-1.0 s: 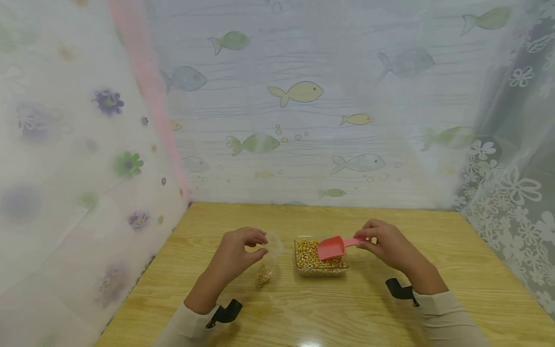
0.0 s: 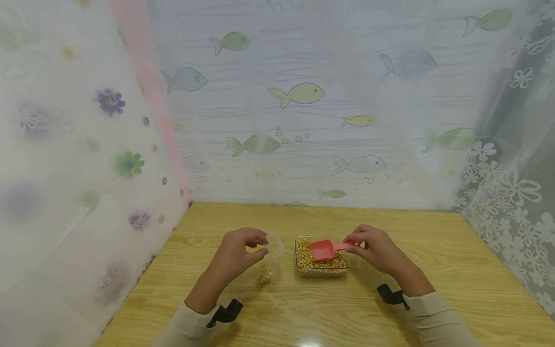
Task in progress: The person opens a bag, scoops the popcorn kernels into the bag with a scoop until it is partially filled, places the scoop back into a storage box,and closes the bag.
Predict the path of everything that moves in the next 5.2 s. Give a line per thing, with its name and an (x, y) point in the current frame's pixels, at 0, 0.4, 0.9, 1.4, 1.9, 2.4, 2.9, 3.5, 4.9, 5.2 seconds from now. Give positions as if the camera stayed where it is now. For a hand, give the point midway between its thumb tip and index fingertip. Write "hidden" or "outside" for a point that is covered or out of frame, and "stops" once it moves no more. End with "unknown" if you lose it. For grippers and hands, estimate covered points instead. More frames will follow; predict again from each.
pink plastic scoop: (327, 250) (325, 250) (323, 251) (323, 251) (322, 251) (321, 251) (322, 251) (321, 248) (311, 241) (307, 236)
right hand: (342, 248) (340, 250) (337, 253) (337, 250) (335, 252) (335, 251) (336, 250) (338, 248) (330, 242) (325, 235)

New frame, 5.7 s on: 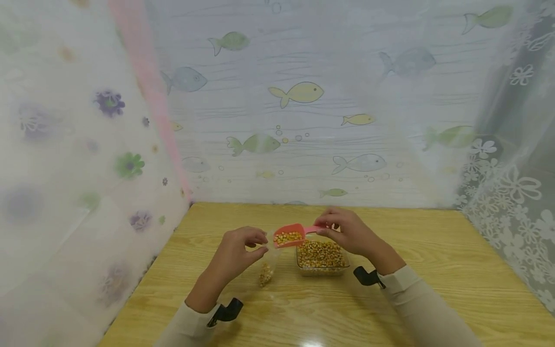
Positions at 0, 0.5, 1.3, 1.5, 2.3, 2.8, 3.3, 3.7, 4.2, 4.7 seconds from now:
pink plastic scoop: (294, 234) (290, 236) (285, 236) (284, 237) (283, 235) (288, 233) (302, 234) (313, 240) (327, 248) (339, 249)
right hand: (313, 232) (308, 231) (301, 229) (299, 229) (296, 227) (306, 225) (322, 232) (332, 239) (345, 245) (357, 246)

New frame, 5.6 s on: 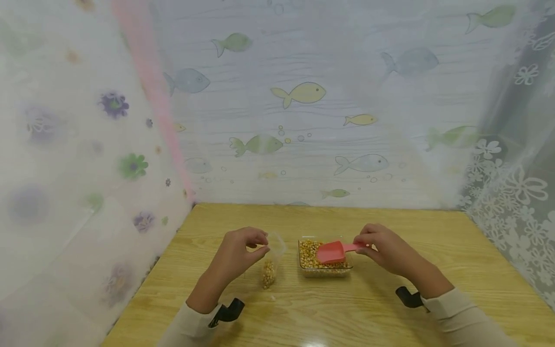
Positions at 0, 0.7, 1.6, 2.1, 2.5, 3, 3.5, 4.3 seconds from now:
pink plastic scoop: (336, 252) (327, 252) (326, 253) (322, 250) (321, 252) (323, 253) (320, 246) (307, 241)
right hand: (353, 250) (341, 252) (340, 253) (336, 250) (335, 252) (338, 252) (339, 249) (326, 242)

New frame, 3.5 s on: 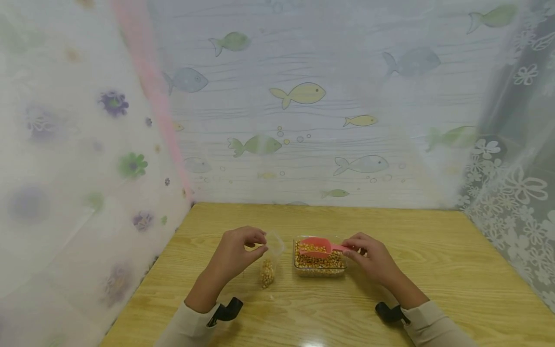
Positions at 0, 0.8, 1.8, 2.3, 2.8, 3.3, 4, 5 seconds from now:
pink plastic scoop: (320, 248) (308, 243) (300, 239) (293, 239) (287, 240) (285, 240) (289, 240) (328, 243)
right hand: (340, 250) (327, 244) (319, 237) (310, 234) (302, 233) (296, 232) (306, 233) (347, 241)

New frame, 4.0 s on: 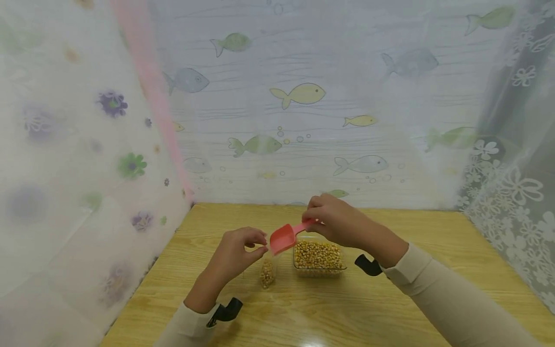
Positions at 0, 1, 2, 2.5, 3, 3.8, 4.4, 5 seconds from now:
pink plastic scoop: (287, 237) (325, 241) (331, 252) (343, 251) (356, 247) (366, 244) (353, 249) (347, 250)
clear box of popcorn kernels: (319, 258) (319, 258) (319, 258) (328, 259) (336, 258) stops
right hand: (304, 231) (344, 239) (349, 250) (360, 249) (373, 243) (379, 240) (366, 244) (361, 248)

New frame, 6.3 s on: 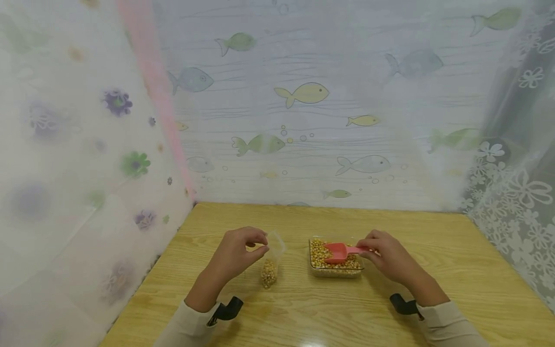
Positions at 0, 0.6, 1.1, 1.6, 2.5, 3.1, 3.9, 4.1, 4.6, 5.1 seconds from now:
pink plastic scoop: (342, 253) (341, 248) (343, 239) (340, 237) (317, 233) (304, 230) (292, 235) (290, 236) (288, 237) (285, 237)
right hand: (355, 252) (358, 249) (360, 244) (358, 242) (335, 233) (322, 228) (310, 230) (308, 230) (304, 230) (300, 230)

